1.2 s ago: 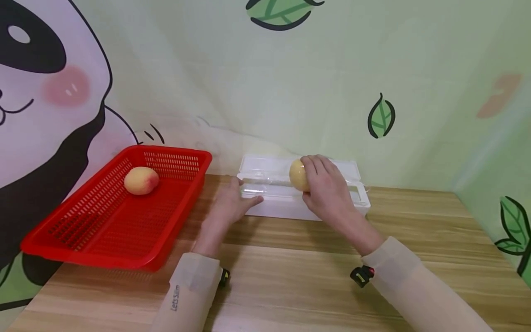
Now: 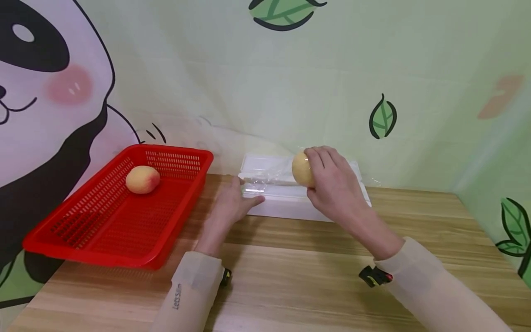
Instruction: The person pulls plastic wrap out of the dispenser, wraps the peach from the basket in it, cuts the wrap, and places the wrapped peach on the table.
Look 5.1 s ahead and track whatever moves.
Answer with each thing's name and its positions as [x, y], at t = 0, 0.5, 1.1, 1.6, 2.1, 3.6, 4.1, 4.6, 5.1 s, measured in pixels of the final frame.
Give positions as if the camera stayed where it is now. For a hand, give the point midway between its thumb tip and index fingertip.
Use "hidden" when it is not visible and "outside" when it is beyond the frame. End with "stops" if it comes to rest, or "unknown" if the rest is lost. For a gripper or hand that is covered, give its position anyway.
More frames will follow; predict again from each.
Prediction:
yellow peach: [306, 169] [307, 168] [309, 170] [311, 189] [307, 212] [300, 226] [299, 220] [300, 216] [299, 207]
clear plastic wrap sheet: [285, 172] [285, 172] [285, 173] [287, 194] [284, 213] [279, 229] [278, 224] [279, 219] [279, 210]
right hand: [302, 169] [304, 168] [305, 172] [305, 190] [301, 210] [293, 224] [291, 213] [294, 208] [294, 206]

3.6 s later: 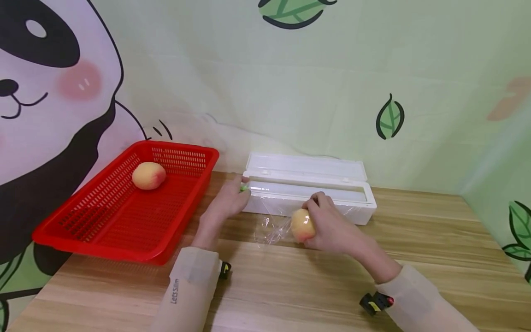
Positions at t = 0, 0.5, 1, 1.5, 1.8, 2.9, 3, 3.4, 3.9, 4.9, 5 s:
yellow peach: [304, 225] [304, 219] [305, 215] [304, 206] [304, 204] [304, 193] [304, 192] [304, 190] [305, 187] [308, 175] [308, 174]
clear plastic wrap sheet: [284, 228] [283, 223] [284, 218] [284, 209] [284, 206] [285, 195] [285, 194] [286, 189] [287, 186] [288, 174] [288, 173]
right hand: [298, 223] [296, 211] [299, 207] [299, 204] [298, 202] [297, 196] [297, 195] [300, 190] [302, 182] [305, 171] [306, 170]

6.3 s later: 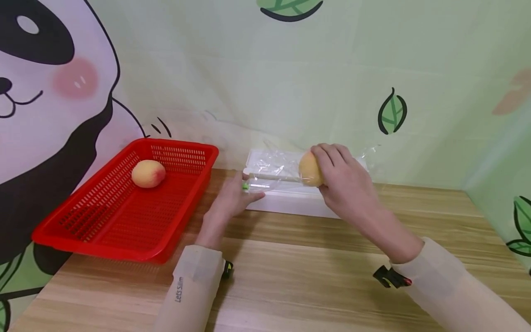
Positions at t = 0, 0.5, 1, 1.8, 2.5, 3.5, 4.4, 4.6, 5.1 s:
yellow peach: [314, 169] [317, 169] [318, 165] [318, 171] [322, 173] [325, 193] [317, 242] [316, 248] [309, 255]
clear plastic wrap sheet: [292, 169] [295, 170] [294, 168] [293, 171] [295, 174] [295, 192] [292, 235] [292, 240] [289, 241]
right hand: [311, 166] [315, 167] [317, 161] [316, 164] [321, 168] [326, 190] [309, 238] [307, 243] [301, 250]

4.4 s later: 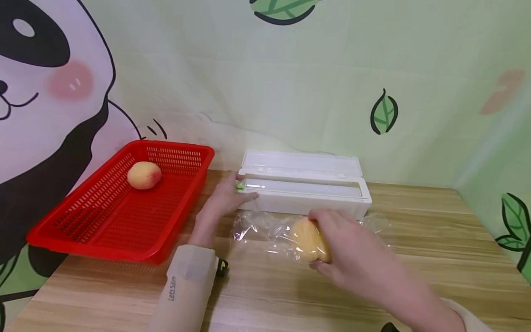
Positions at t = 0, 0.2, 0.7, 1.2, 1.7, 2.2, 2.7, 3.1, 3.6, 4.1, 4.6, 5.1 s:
yellow peach: [310, 240] [310, 246] [304, 253] [304, 252] [304, 253] [304, 252] [306, 248] [308, 243] [307, 236] [304, 233] [305, 226] [305, 225]
clear plastic wrap sheet: [286, 233] [287, 238] [284, 238] [287, 239] [284, 243] [284, 243] [287, 239] [290, 246] [306, 222] [310, 229] [312, 225] [311, 225]
left hand: [248, 185] [246, 185] [252, 177] [269, 234] [260, 235] [259, 239] [271, 224] [293, 231] [294, 232] [293, 224] [295, 217] [295, 218]
right hand: [303, 236] [301, 241] [296, 249] [296, 249] [296, 245] [295, 242] [299, 237] [302, 235] [305, 221] [326, 221] [319, 226] [325, 232]

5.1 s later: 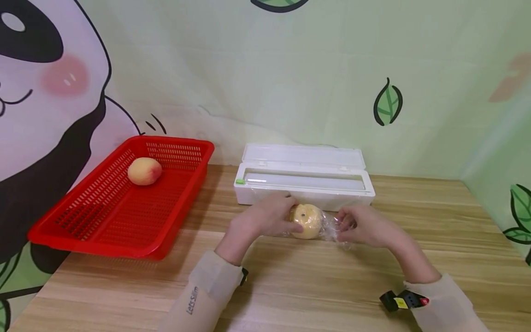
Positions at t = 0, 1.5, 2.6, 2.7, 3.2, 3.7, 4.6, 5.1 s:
clear plastic wrap sheet: [311, 222] [275, 225] stops
green slide cutter: [240, 182] [240, 182] [238, 182] [239, 182] [239, 184] [241, 184] [248, 185] [255, 186]
left hand: [296, 214] [247, 178] [244, 180] stops
right hand: [327, 227] [292, 201] [246, 189] [244, 190] [242, 190] [245, 190] [251, 195] [259, 199]

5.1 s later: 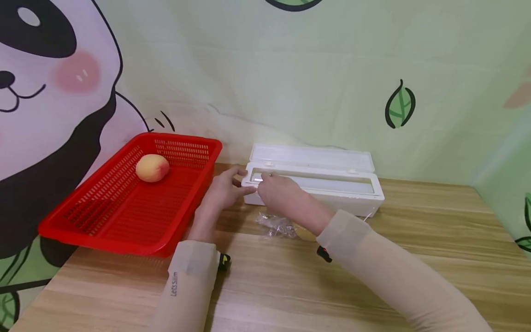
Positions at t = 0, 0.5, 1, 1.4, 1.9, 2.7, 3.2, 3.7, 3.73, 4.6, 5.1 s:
green slide cutter: [261, 185] [263, 185] [282, 186] [297, 186] [312, 188] [339, 191] [341, 191] [353, 192] [356, 192] [372, 194] [377, 193]
right hand: [265, 199] [268, 197] [284, 198] [300, 196] [314, 196] [336, 200] [339, 202] [348, 204] [350, 205] [360, 205] [358, 199]

